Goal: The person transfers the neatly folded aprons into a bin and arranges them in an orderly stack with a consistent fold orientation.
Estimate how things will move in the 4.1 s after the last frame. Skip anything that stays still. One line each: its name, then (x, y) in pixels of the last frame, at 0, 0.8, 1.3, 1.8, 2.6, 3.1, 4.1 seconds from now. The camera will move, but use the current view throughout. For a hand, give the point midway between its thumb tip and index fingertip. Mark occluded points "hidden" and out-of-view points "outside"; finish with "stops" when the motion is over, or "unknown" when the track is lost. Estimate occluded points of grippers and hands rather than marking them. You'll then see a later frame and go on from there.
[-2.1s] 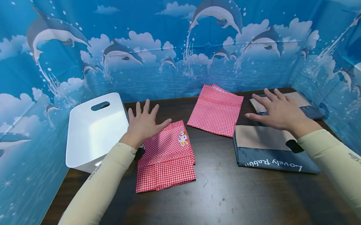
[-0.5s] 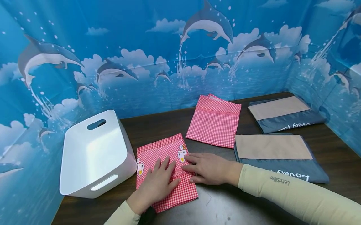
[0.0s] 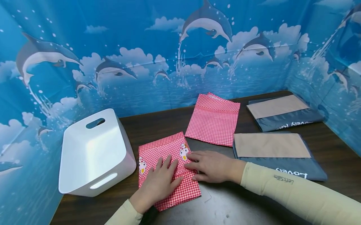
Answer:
red gingham apron with cartoon rabbit patches: (169, 170) (172, 169) (175, 169) (177, 170) stops
right hand: (184, 172) (186, 170) (187, 171) (189, 171) (196, 159) (195, 161) (192, 156)

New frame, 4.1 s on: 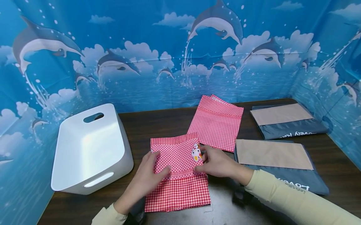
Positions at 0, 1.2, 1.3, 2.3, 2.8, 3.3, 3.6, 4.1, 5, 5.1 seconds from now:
red gingham apron with cartoon rabbit patches: (177, 171) (177, 174) (177, 174) (179, 175) (179, 177) (181, 176) (183, 177) stops
left hand: (160, 159) (151, 158) (152, 158) (153, 159) (154, 160) (156, 161) (158, 163) (158, 169) stops
right hand: (193, 159) (191, 158) (192, 158) (192, 159) (190, 165) (193, 164) (193, 165) (191, 167) (194, 170) (194, 170)

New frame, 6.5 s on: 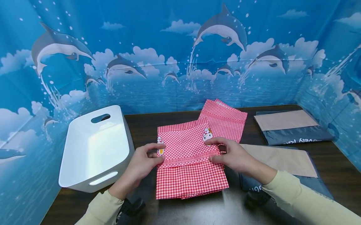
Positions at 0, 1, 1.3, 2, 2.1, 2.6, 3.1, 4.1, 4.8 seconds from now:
red gingham apron with cartoon rabbit patches: (188, 158) (190, 147) (190, 147) (184, 147) (182, 147) (167, 147) (155, 147) (125, 149) (111, 150)
left hand: (161, 152) (162, 139) (162, 139) (157, 139) (154, 139) (140, 140) (127, 137) (97, 141) (81, 140)
right hand: (202, 150) (206, 139) (206, 139) (200, 139) (197, 139) (184, 142) (172, 140) (145, 138) (131, 139)

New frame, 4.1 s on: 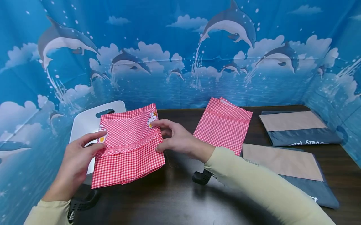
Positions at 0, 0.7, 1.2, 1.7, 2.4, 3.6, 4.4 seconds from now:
red gingham apron with cartoon rabbit patches: (129, 146) (115, 146) (109, 144) (107, 138) (105, 135) (100, 133) (91, 136)
left hand: (101, 136) (85, 135) (78, 134) (77, 131) (72, 129) (66, 130) (57, 134)
right hand: (148, 136) (134, 135) (128, 134) (128, 130) (127, 127) (122, 126) (114, 126)

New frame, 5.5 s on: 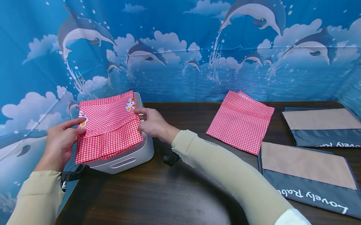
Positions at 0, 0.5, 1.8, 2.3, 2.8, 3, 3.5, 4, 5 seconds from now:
red gingham apron with cartoon rabbit patches: (109, 128) (123, 142) stops
folded red gingham apron: (241, 122) (241, 122) (241, 122) (241, 122) (241, 122) (241, 122) (241, 122) (242, 122) (221, 133)
left hand: (77, 123) (79, 120) (116, 113) (161, 115) (190, 121) (201, 125) (216, 135) (220, 140) (203, 159)
right hand: (130, 120) (134, 118) (182, 113) (208, 115) (226, 116) (230, 118) (245, 125) (246, 133) (227, 142)

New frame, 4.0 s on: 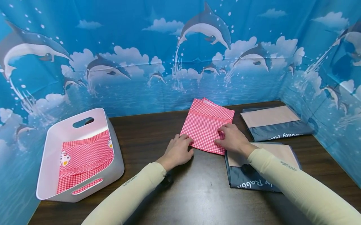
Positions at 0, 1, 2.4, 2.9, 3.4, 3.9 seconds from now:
folded red gingham apron: (207, 126) (189, 139) (188, 151) (189, 157) stops
left hand: (189, 145) (175, 166) (171, 158) (171, 164) (169, 159) (158, 149)
right hand: (212, 136) (197, 147) (196, 152) (198, 159) (197, 154) (207, 138)

